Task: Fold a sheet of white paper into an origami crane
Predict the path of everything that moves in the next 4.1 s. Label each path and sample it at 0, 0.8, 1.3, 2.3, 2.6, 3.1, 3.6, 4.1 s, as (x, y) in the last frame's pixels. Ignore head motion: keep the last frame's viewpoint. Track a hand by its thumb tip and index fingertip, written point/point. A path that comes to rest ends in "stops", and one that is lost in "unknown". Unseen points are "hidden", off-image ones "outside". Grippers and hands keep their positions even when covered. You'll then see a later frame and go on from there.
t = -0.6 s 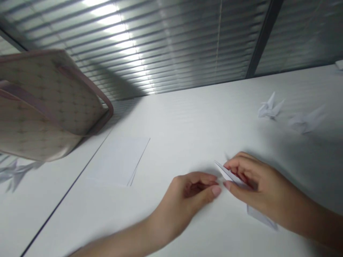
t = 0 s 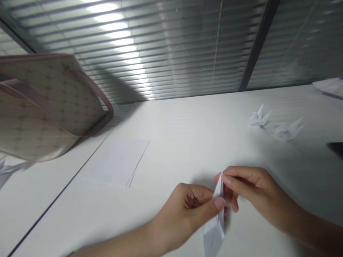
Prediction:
partly folded white paper crane: (216, 220) (220, 232) (219, 242) (219, 240) (221, 238) (217, 240) (215, 242) (212, 239)
right hand: (221, 178)/(217, 189) (218, 184)/(220, 197) (217, 194)/(221, 205) (213, 187)/(215, 201) (214, 186)/(217, 201) (216, 186)/(221, 204) (215, 187)/(219, 201) (217, 184)/(216, 196)

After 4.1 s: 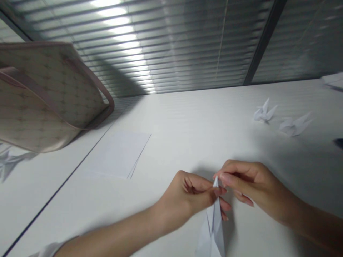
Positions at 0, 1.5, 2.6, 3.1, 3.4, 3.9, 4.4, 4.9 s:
partly folded white paper crane: (212, 228) (199, 220) (198, 221) (198, 221) (198, 221) (198, 220) (197, 218) (201, 220)
left hand: (225, 194)/(233, 209) (222, 184)/(220, 212) (224, 187)/(224, 209) (223, 187)/(220, 213) (225, 187)/(224, 212) (225, 185)/(225, 214) (223, 185)/(224, 212) (222, 184)/(222, 208)
right hand: (218, 177)/(216, 188) (219, 178)/(218, 188) (218, 176)/(220, 188) (219, 179)/(221, 192) (220, 178)/(223, 193) (219, 179)/(221, 190) (218, 182)/(220, 187) (219, 179)/(222, 185)

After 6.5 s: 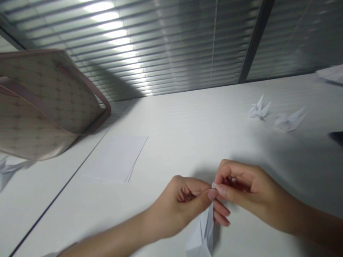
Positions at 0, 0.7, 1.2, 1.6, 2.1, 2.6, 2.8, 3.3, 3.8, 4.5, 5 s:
partly folded white paper crane: (204, 232) (207, 233) (206, 235) (207, 234) (209, 234) (203, 230) (201, 230) (201, 230) (199, 223) (199, 224) (199, 226)
left hand: (220, 192)/(234, 213) (220, 189)/(233, 212) (220, 192)/(231, 210) (223, 198)/(230, 210) (223, 199)/(229, 214) (220, 192)/(228, 203) (220, 192)/(226, 204) (219, 190)/(225, 201) (218, 188)/(223, 199) (218, 189)/(222, 201) (221, 194)/(223, 206)
right hand: (214, 188)/(220, 195) (214, 189)/(222, 197) (214, 189)/(221, 197) (212, 186)/(219, 196) (212, 190)/(216, 199) (214, 180)/(219, 190) (213, 182)/(217, 191) (214, 180)/(217, 192) (216, 178)/(222, 188) (214, 177)/(218, 189) (218, 175)/(227, 192)

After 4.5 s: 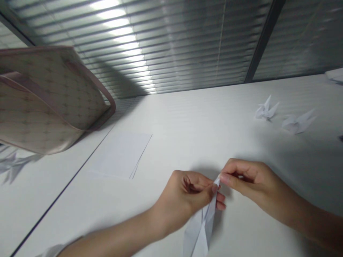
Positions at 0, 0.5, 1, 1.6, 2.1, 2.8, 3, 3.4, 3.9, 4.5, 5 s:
partly folded white paper crane: (203, 223) (203, 225) (203, 225) (199, 213) (201, 203) (205, 206) (204, 207) (209, 197) (205, 193) (203, 196) (203, 198)
left hand: (223, 189)/(227, 201) (226, 194)/(228, 206) (225, 192)/(228, 204) (220, 183)/(225, 200) (216, 177)/(218, 191) (221, 185)/(234, 203) (223, 186)/(234, 204) (230, 200)/(234, 205) (223, 191)/(225, 204) stops
right hand: (219, 177)/(222, 189) (223, 175)/(232, 192) (223, 176)/(229, 192) (225, 173)/(232, 184) (226, 176)/(227, 183) (225, 172)/(229, 182) (221, 178)/(224, 184) (220, 179)/(223, 178) (224, 171)/(225, 180) (225, 169)/(226, 181) (226, 166)/(227, 179)

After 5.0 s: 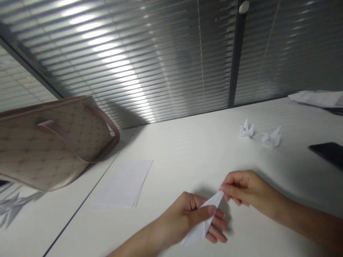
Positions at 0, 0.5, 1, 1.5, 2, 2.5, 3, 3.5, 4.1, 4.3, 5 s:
partly folded white paper crane: (204, 217) (209, 195) (205, 176) (210, 180) (213, 188) (211, 188) (212, 182) (212, 176) (213, 186) (213, 190) (211, 190)
left hand: (219, 207)/(226, 221) (217, 193)/(226, 202) (219, 182)/(220, 186) (226, 199)/(227, 191) (216, 199)/(221, 213) (213, 181)/(221, 191) (212, 179)/(219, 178) (210, 178)/(200, 163) (213, 218)/(219, 191) (209, 238)/(217, 195) (201, 208)/(210, 200)
right hand: (220, 183)/(224, 195) (214, 187)/(211, 187) (203, 170)/(208, 177) (209, 173)/(212, 177) (224, 190)/(217, 191) (225, 190)/(217, 188) (222, 181)/(218, 182) (218, 189)/(216, 186) (224, 190)/(214, 193) (225, 189)/(210, 186) (224, 195)/(218, 199)

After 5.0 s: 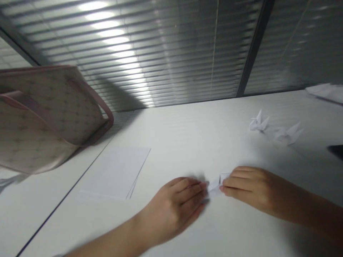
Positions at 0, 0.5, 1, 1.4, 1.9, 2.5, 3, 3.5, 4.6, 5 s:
partly folded white paper crane: (214, 186) (212, 188) (211, 189) (213, 188) (212, 189) (213, 189) (219, 188) (221, 187) (213, 195) (217, 190)
left hand: (203, 206)/(213, 198) (203, 209)/(213, 197) (198, 193)/(203, 196) (197, 189)/(196, 194) (186, 191)/(188, 198) (181, 199)/(193, 184) outside/(217, 197) (218, 249)/(219, 195) (207, 197)/(212, 198) (215, 202)/(211, 193)
right hand: (230, 194)/(222, 197) (227, 195)/(215, 197) (216, 184)/(217, 190) (215, 179)/(220, 186) (216, 181)/(220, 185) (215, 181)/(219, 185) (218, 179)/(224, 181) (221, 179)/(221, 178) (218, 192)/(217, 196) (218, 187)/(221, 188)

